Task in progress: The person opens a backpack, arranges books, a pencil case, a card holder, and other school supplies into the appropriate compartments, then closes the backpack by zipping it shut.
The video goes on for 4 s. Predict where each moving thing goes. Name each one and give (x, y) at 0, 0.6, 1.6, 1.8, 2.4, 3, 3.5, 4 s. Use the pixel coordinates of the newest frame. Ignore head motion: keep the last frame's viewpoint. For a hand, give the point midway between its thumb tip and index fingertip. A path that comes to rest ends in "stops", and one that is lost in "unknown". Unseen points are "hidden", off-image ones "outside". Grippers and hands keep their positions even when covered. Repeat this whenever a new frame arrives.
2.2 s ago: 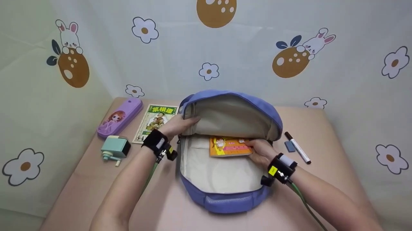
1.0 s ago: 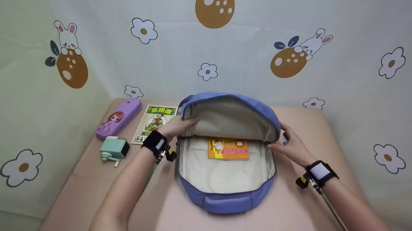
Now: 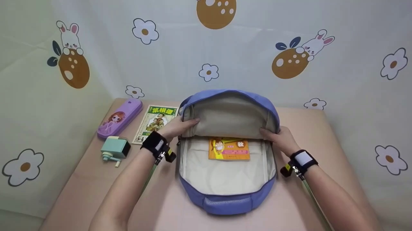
green and cream illustrated book: (156, 123) (156, 123) (159, 125) (158, 125) (159, 125) (158, 124) (157, 121) (152, 101)
left hand: (194, 120) (191, 127) (151, 136) (152, 139) (155, 139) (142, 130) (140, 128) (137, 110)

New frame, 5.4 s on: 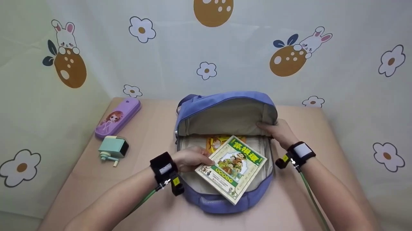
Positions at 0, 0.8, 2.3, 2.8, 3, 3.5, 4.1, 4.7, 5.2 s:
green and cream illustrated book: (232, 168) (226, 149) (227, 148) (227, 148) (227, 148) (227, 148) (227, 148) hidden hidden
left hand: (212, 165) (212, 149) (197, 144) (174, 136) (183, 133) (179, 141) (188, 137) (189, 144) (189, 146)
right hand: (256, 126) (256, 125) (256, 127) (256, 127) (256, 130) (259, 137) (267, 136) (261, 146) (265, 149)

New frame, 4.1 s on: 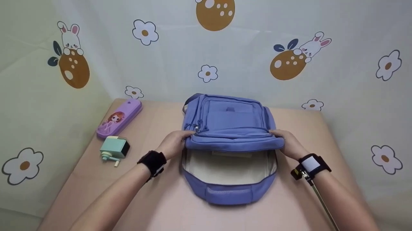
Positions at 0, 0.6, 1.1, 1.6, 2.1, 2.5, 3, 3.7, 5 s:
left hand: (189, 138) (190, 145) (190, 147) (189, 149) (183, 141) (181, 138) (180, 140) (180, 139) (179, 151)
right hand: (267, 138) (261, 148) (265, 151) (264, 152) (259, 157) (250, 153) (217, 143) (191, 140) (191, 146)

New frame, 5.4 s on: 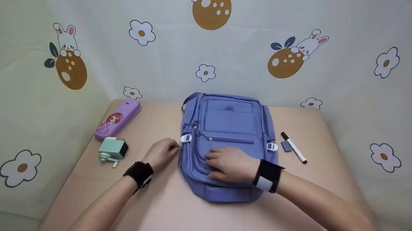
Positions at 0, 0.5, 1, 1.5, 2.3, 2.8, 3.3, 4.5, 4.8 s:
left hand: (177, 151) (176, 150) (175, 162) (175, 169) (175, 170) (180, 179) (189, 185) (197, 187) (206, 190)
right hand: (205, 171) (215, 181) (216, 181) (217, 182) (244, 183) (244, 178) (245, 179) (262, 178) (262, 177)

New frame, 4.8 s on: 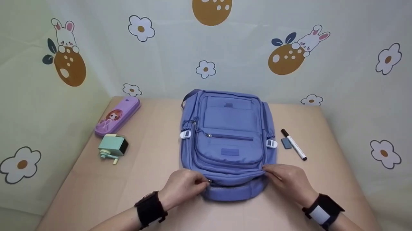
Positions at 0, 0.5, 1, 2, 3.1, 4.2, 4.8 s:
left hand: (206, 186) (211, 189) (200, 176) (202, 165) (202, 167) (219, 177) (221, 178)
right hand: (262, 173) (261, 174) (261, 175) (211, 186) (225, 184) (243, 187) (247, 187)

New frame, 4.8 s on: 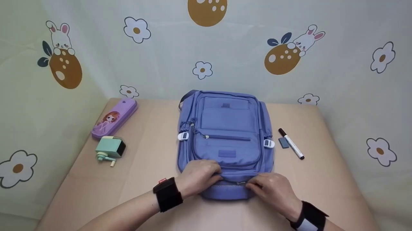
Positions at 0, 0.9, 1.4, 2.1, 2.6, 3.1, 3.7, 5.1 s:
left hand: (219, 178) (218, 178) (235, 181) (232, 178) (233, 178) (257, 178) (257, 172) (255, 176)
right hand: (245, 187) (264, 182) (260, 183) (271, 178) (276, 170) (275, 170) (276, 163) (271, 140)

